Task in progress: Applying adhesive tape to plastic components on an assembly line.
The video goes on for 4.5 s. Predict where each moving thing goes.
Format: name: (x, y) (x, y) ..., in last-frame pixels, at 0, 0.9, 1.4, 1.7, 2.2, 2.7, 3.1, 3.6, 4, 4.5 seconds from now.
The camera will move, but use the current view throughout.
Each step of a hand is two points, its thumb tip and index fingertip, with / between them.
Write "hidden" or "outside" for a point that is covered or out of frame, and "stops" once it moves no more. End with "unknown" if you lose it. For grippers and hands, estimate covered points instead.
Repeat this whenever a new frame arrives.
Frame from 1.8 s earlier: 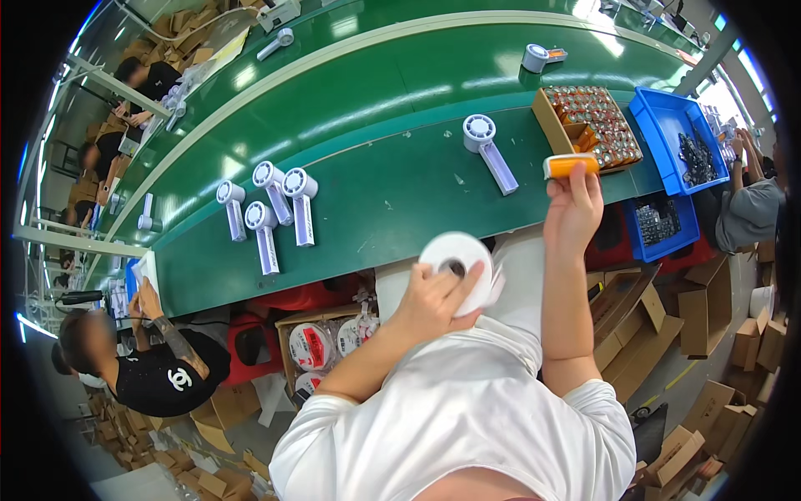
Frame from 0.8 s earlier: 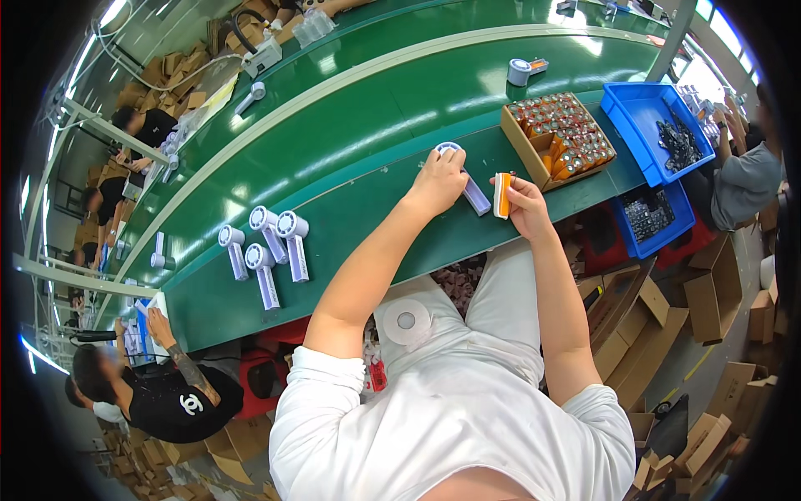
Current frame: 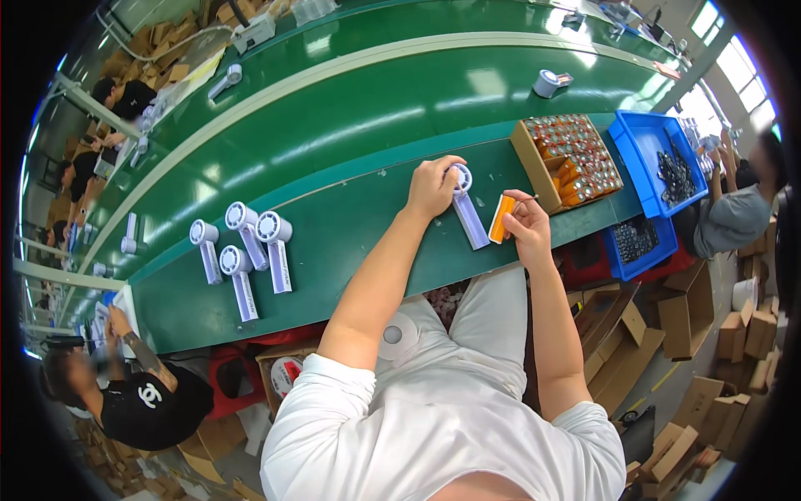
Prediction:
lavender handheld fan housing: (464, 197) (468, 200) (466, 200) (460, 190) (460, 85) (510, 86) stops
orange battery with wire: (502, 218) (474, 217) (475, 222) (470, 212) (476, 95) hidden hidden hidden hidden hidden
orange battery with wire: hidden hidden hidden hidden hidden hidden (549, 111) (474, 174) (496, 190) (488, 197)
left hand: (455, 169)/(461, 165) (457, 169)/(466, 167) (454, 170)/(463, 169) (443, 161)/(454, 155) (429, 148)/(411, 129) (432, 155)/(429, 138) (434, 157)/(433, 142) (479, 193)/(491, 182) (472, 174)/(476, 171) (423, 341)/(409, 319)
right hand: (503, 216)/(505, 194) (472, 229)/(472, 204) (479, 230)/(481, 220) (474, 222)/(478, 213) (473, 108)/(488, 104) (544, 138)/(543, 126) (563, 106)/(564, 102) (493, 156)/(496, 142) (498, 184)/(491, 176) (486, 186)/(478, 181)

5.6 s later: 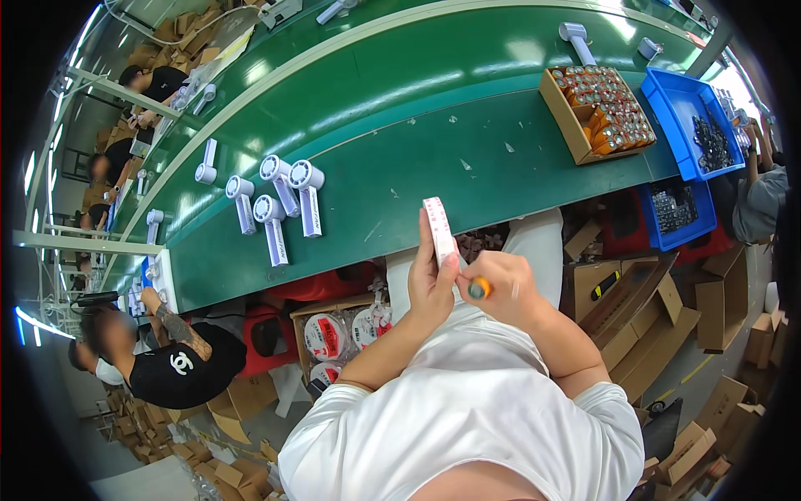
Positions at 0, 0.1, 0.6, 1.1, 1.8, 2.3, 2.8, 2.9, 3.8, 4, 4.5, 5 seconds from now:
white tape roll: (439, 234) (431, 240) (405, 225) (443, 225) (432, 224) (459, 246) (441, 282) (421, 286) (422, 294) stops
lavender handheld fan housing: (308, 193) (308, 193) (308, 193) (308, 193) (308, 193) (308, 193) (308, 193) (308, 193) (377, 147) (420, 150) (428, 153) (417, 151)
orange battery with wire: (478, 288) (473, 327) (525, 225) (491, 248) (500, 249) (514, 204) (538, 149) (524, 151) (532, 158) (531, 158) (529, 158) (523, 156)
left hand: (445, 254)/(424, 215) (420, 243)/(423, 221) (421, 236)/(392, 202) (470, 259)/(442, 203) (467, 254)/(441, 199) (487, 283)/(487, 233) (461, 313)/(459, 272) (448, 314)/(441, 277) (376, 139)/(370, 121) (423, 140)/(412, 121) (437, 175)/(428, 158) (432, 133)/(429, 121)
right hand: (462, 277)/(469, 275) (465, 297)/(469, 294) (510, 238)/(515, 219) (483, 259)/(488, 236) (490, 251)/(496, 238) (513, 204)/(522, 192) (545, 144)/(546, 140) (529, 147)/(532, 139) (531, 151)/(534, 143) (529, 151)/(533, 142) stops

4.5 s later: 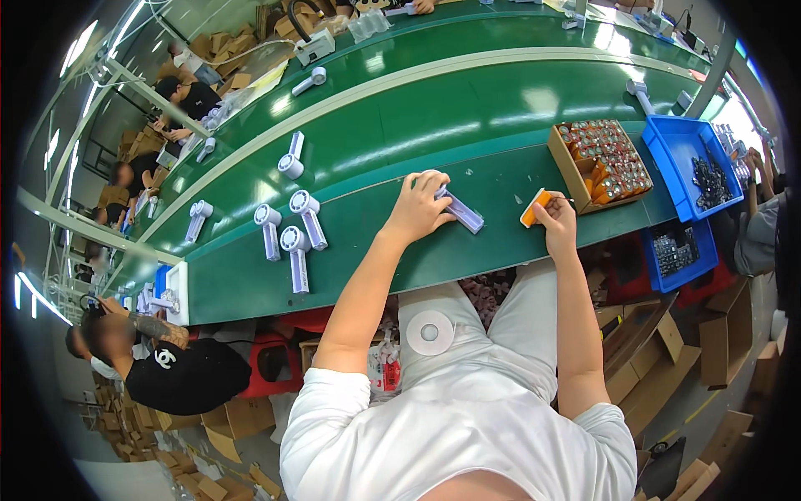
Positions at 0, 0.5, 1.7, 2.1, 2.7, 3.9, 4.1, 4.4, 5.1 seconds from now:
white tape roll: (429, 332) (429, 332) (429, 332) (429, 332) (429, 332) (434, 324) (435, 322) (430, 322) (454, 285)
lavender handheld fan housing: (448, 202) (438, 199) (406, 197) (398, 145) (477, 101) stops
orange battery with wire: (536, 208) (525, 205) hidden (404, 129) (485, 87) stops
left hand: (453, 222)/(446, 206) (451, 184)/(448, 172) (442, 187)/(449, 173) (436, 178)/(416, 151) (362, 142)/(333, 128) (454, 339)/(461, 324) (453, 336)/(444, 312) (455, 343)/(444, 313) (464, 302)/(438, 256)
right hand: (536, 203)/(539, 195) (534, 205)/(539, 189) (461, 237)/(457, 216) (532, 196)/(533, 198) (525, 194)/(529, 198) (594, 175)/(596, 176) (580, 147)/(583, 145) (571, 136)/(576, 135) (600, 102)/(598, 100)

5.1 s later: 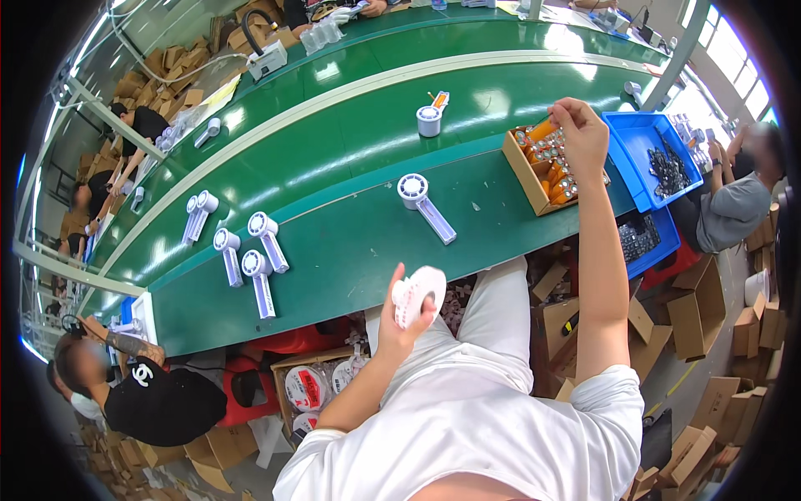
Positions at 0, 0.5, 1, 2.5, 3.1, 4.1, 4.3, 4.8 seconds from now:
white tape roll: (419, 297) (474, 264) (429, 254) (424, 263) (445, 299) (405, 332) stops
orange battery with wire: (541, 130) (469, 253) (516, 241) (492, 247) (538, 194) (491, 210) (492, 211) (482, 219)
left hand: (431, 312)/(401, 269) (450, 262)/(467, 239) (457, 292)/(416, 235) (457, 291)/(425, 244) (468, 334)/(464, 287) (424, 215)/(426, 210) (426, 218)/(426, 210) (419, 186)/(424, 179)
right hand: (557, 106)/(555, 104) (481, 193)/(478, 185) (497, 244)/(486, 234) (487, 250)/(495, 225) (535, 197)/(532, 192) (494, 205)/(492, 195) (494, 206)/(492, 198) (481, 214)/(485, 201)

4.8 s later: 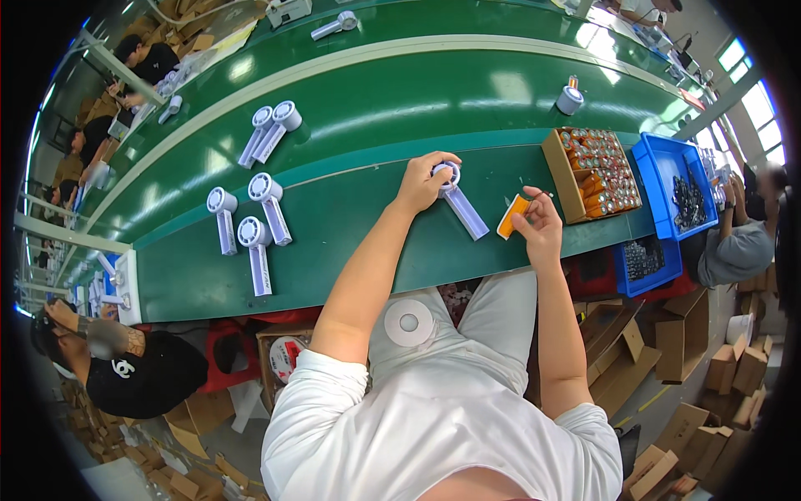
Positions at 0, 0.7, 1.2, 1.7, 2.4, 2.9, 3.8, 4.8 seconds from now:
white tape roll: (409, 322) (409, 322) (409, 322) (409, 322) (409, 322) (409, 322) (409, 322) (437, 319)
lavender handheld fan housing: (454, 193) (458, 201) (440, 149) (437, 87) stops
lavender handheld fan housing: (279, 128) (279, 128) (279, 128) (279, 128) (387, 140) (468, 206) (485, 181) (485, 181)
lavender handheld fan housing: (259, 130) (259, 130) (259, 130) (259, 130) (357, 139) (356, 143) (354, 213) (351, 215)
orange battery with wire: (513, 217) (466, 215) (461, 148) hidden hidden hidden hidden hidden
left hand: (450, 169)/(454, 161) (456, 177)/(465, 172) (434, 147)/(417, 129) (400, 108)/(363, 76) (368, 173)/(363, 151) (455, 249)/(458, 226) (363, 262)/(357, 248) (440, 337)/(434, 295)
right hand: (513, 211)/(518, 198) (466, 227)/(464, 205) (520, 194)/(520, 191) (516, 194)/(518, 197) (510, 193)/(512, 194) (455, 208)/(456, 203) (586, 159)/(592, 158) (525, 223)/(545, 208)

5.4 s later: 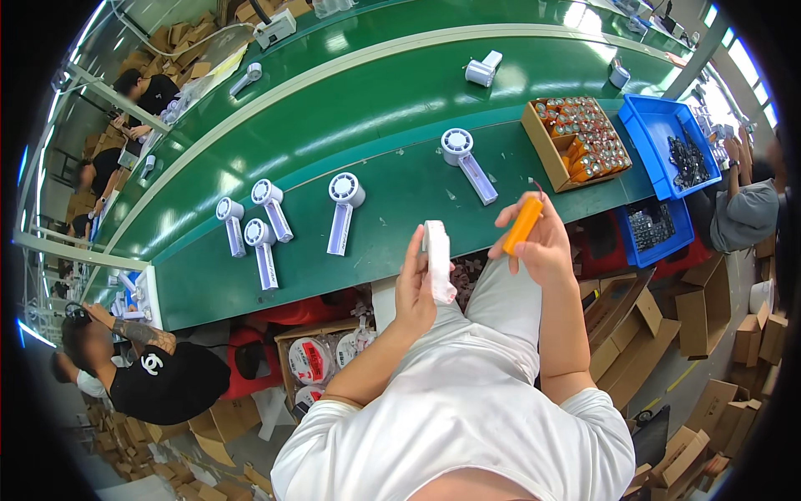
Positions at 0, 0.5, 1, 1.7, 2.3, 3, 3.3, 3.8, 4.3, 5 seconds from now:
white tape roll: (437, 261) (439, 250) (416, 241) (457, 268) (424, 298) (409, 307) stops
orange battery with wire: (522, 225) (479, 270) (476, 262) (511, 222) (532, 174) (527, 183) (528, 182) (524, 186) (489, 185) (488, 181)
left hand: (430, 269)/(418, 226) (457, 284)/(428, 228) (443, 265)/(411, 214) (482, 302)/(475, 254) (444, 329)/(443, 296) (459, 184)/(464, 180) (463, 168)/(463, 161) (463, 145)/(461, 133) (466, 147)/(470, 138) (474, 148)/(474, 142)
right hand: (516, 239)/(518, 197) (451, 272)/(459, 249) (469, 273)/(471, 243) (507, 224)/(516, 205) (541, 168)/(534, 162) (535, 179)/(526, 165) (534, 179)/(527, 165) (527, 185)/(529, 164) (484, 185)/(489, 164) (489, 191)/(486, 171)

